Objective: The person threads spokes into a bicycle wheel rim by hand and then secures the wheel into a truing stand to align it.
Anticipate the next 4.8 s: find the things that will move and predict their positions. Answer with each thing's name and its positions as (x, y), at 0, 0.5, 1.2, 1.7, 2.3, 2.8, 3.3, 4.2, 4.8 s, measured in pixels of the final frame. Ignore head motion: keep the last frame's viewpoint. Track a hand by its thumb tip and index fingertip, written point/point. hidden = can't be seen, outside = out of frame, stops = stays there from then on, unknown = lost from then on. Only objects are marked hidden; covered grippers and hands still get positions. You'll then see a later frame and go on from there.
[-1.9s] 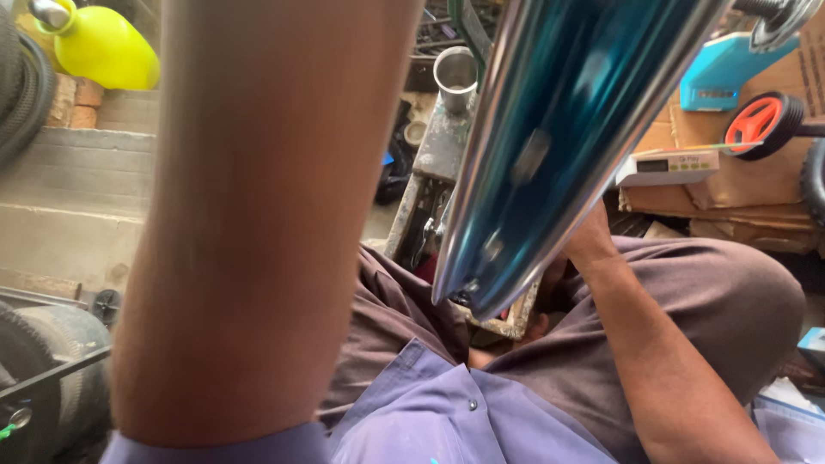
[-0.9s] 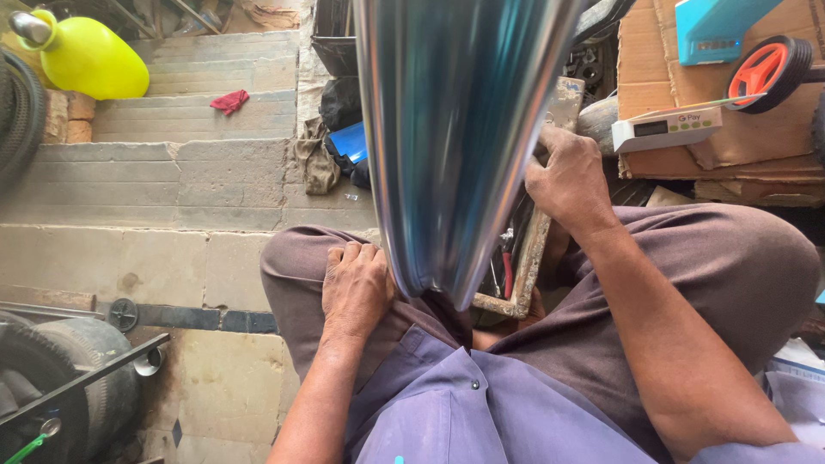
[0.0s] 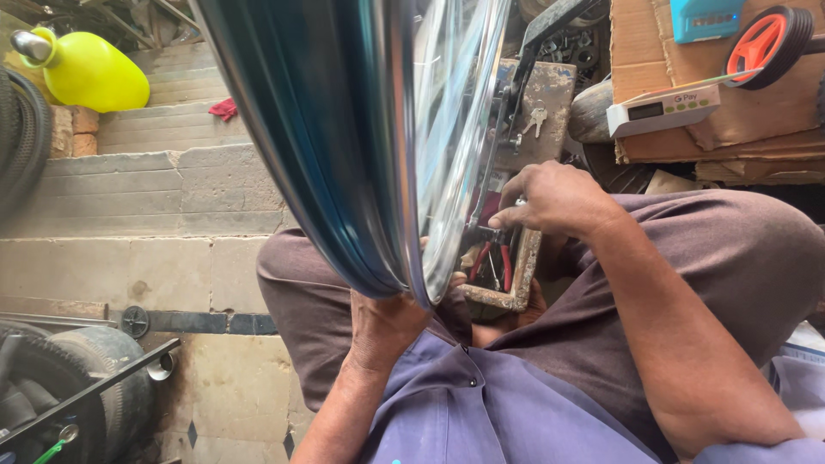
blue-rimmed spoked bicycle wheel: (374, 142) (377, 149) (381, 151) (377, 150) (365, 154) (375, 153) (361, 137) (384, 109) (403, 108)
small metal spoke wrench: (520, 202) (515, 202) (520, 202) (519, 201) (516, 199) (517, 186) (488, 184) (492, 146) (472, 187)
left hand: (454, 272)/(445, 252) (468, 271)/(438, 245) (464, 269)/(436, 249) (461, 264)/(447, 246) (390, 257)/(366, 271) (414, 275)/(421, 277) (431, 273)/(433, 254) (473, 213)/(468, 201) (440, 205)/(452, 198)
right hand: (494, 227)/(507, 205) (498, 223)/(505, 197) (497, 223)/(508, 208) (497, 225)/(508, 209) (496, 224)/(505, 207) (501, 203)/(504, 191) (491, 187)/(490, 169) (491, 153)/(493, 143) (477, 201)/(463, 199)

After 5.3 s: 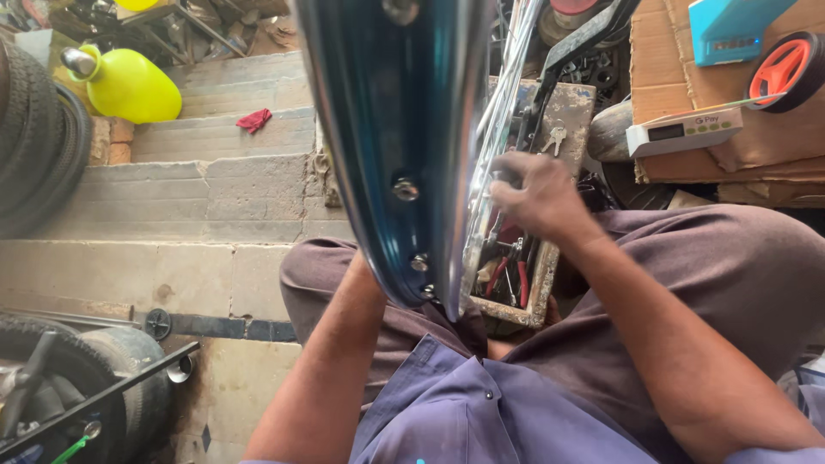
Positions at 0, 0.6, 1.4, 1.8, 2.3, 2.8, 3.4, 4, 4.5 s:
blue-rimmed spoked bicycle wheel: (412, 148) (435, 136) (463, 117) (495, 116) (587, 3) (618, 13) outside (607, 24) (542, 71)
left hand: (432, 181)/(445, 173) (441, 216)/(453, 207) (470, 249)/(473, 230) (474, 258)/(483, 222) (471, 223)/(460, 219) (345, 298)/(326, 283) (347, 309)/(331, 289) (365, 298)/(346, 281) (433, 312)/(444, 278)
right hand: (494, 191)/(487, 183) (481, 217)/(467, 213) (481, 234)/(472, 219) (514, 212)/(508, 208) (519, 216)/(514, 197) (574, 158)/(565, 157) (555, 160)/(550, 157) (557, 177)/(552, 171) (541, 181)/(542, 187)

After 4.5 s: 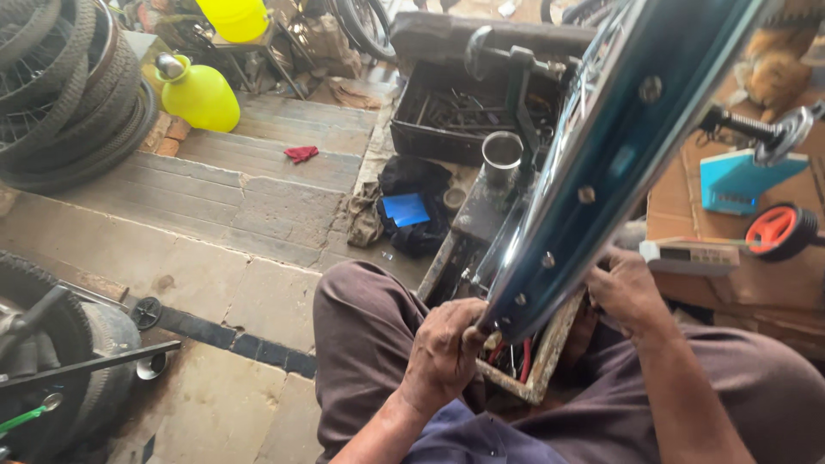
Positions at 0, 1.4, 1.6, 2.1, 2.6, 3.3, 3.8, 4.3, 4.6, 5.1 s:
blue-rimmed spoked bicycle wheel: (599, 168) (631, 157) (623, 158) (625, 159) (613, 162) (591, 197) (593, 190) (627, 182) stops
left hand: (485, 329)/(489, 309) (491, 343)/(485, 312) (493, 336)/(483, 319) (495, 340)/(480, 324) (496, 339)/(485, 322) (503, 330)/(491, 312) (494, 329)/(484, 314) (390, 210)/(400, 196) (356, 192)/(365, 179) (344, 174)/(366, 180)

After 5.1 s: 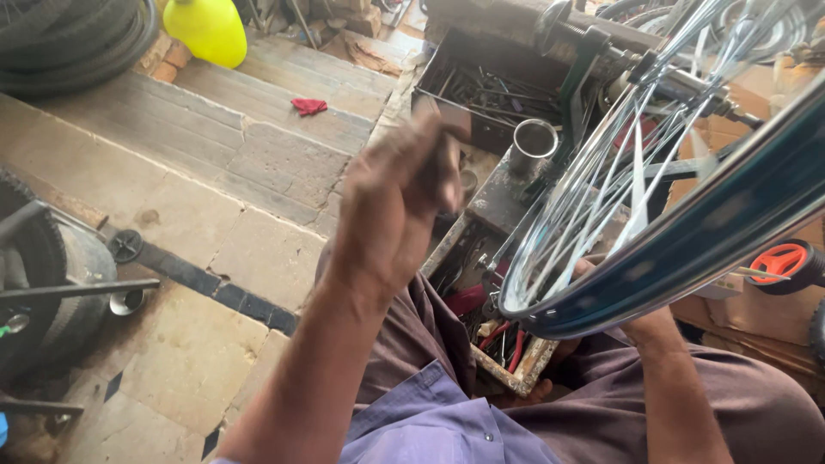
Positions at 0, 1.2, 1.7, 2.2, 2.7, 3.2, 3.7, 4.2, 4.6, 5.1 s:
blue-rimmed spoked bicycle wheel: (664, 200) (684, 180) (772, 132) (765, 105) (762, 167) (627, 252) (605, 232) (682, 171) (729, 126) (737, 137)
left hand: (426, 123)/(446, 136) (412, 117)/(433, 113) (807, 207)/(747, 181) outside (655, 297)/(637, 277) (499, 409)/(519, 404) (269, 350)/(255, 347) (313, 398)/(317, 380) (331, 382)/(339, 361) (379, 342)/(373, 315)
right hand: (580, 271)/(585, 279) (573, 282)/(576, 273) (586, 281)/(592, 271) (592, 276)/(589, 269) (575, 263)/(570, 254) (563, 257)/(562, 251) (585, 277)/(589, 274) (582, 278)/(586, 267) (584, 282)/(587, 279) (567, 291)/(565, 290)

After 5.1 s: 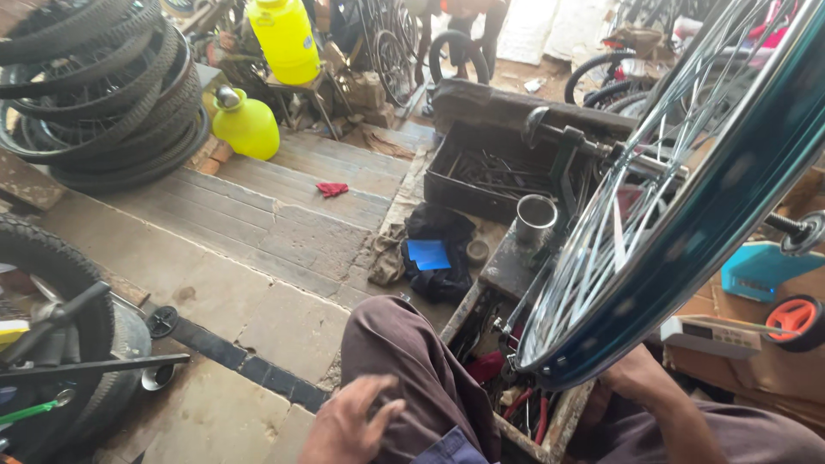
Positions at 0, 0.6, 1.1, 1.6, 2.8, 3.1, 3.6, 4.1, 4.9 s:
blue-rimmed spoked bicycle wheel: (670, 206) (674, 214) (674, 214) (674, 214) (510, 237) (515, 236) (506, 235) (515, 229) (488, 217)
left hand: (393, 407)/(387, 379) (383, 351)/(372, 315) (406, 345)/(377, 308) (476, 313)/(465, 301) (533, 391)/(514, 347) (551, 387)/(530, 354) (544, 387)/(524, 360) (552, 379)/(533, 358) (497, 273)/(502, 271)
right hand: (576, 350)/(575, 348) (568, 371)/(571, 353) (556, 374)/(562, 359) (552, 368)/(557, 352) (548, 369)/(556, 361) (551, 362)/(553, 361) (552, 373)/(559, 364) (562, 334)/(558, 337) (543, 337)/(534, 329)

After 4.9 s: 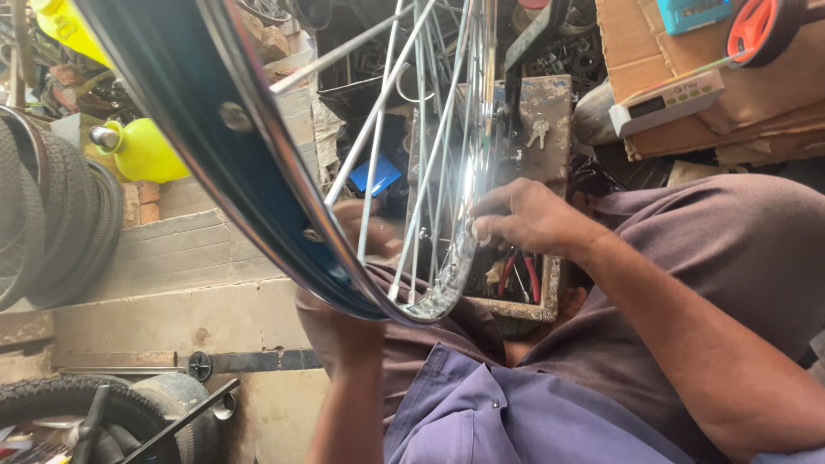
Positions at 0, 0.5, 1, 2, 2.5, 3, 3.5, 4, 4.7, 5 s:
blue-rimmed spoked bicycle wheel: (335, 155) (347, 164) (361, 142) (400, 151) (375, 143) (355, 144) (373, 155) (396, 170) (405, 165) (392, 158)
small metal spoke wrench: (472, 224) (465, 225) (473, 225) (490, 195) (473, 220) (484, 186) (474, 217) hidden hidden hidden
left hand: (345, 235)/(365, 216) (451, 221)/(465, 208) (471, 241)/(472, 230) (455, 218)/(454, 195) (455, 232)/(462, 206) (459, 254)/(464, 239) (464, 262)/(451, 263) (451, 236)/(444, 226) (449, 237)/(442, 219) (471, 246)/(465, 227)
right hand: (479, 228)/(471, 220) (466, 237)/(451, 217) (485, 224)/(475, 218) (497, 199)/(490, 186) (467, 231)/(461, 206) (486, 194)/(481, 187) (478, 219)/(477, 219) (464, 244)/(454, 240) (476, 241)/(476, 235) (487, 213)/(480, 200)

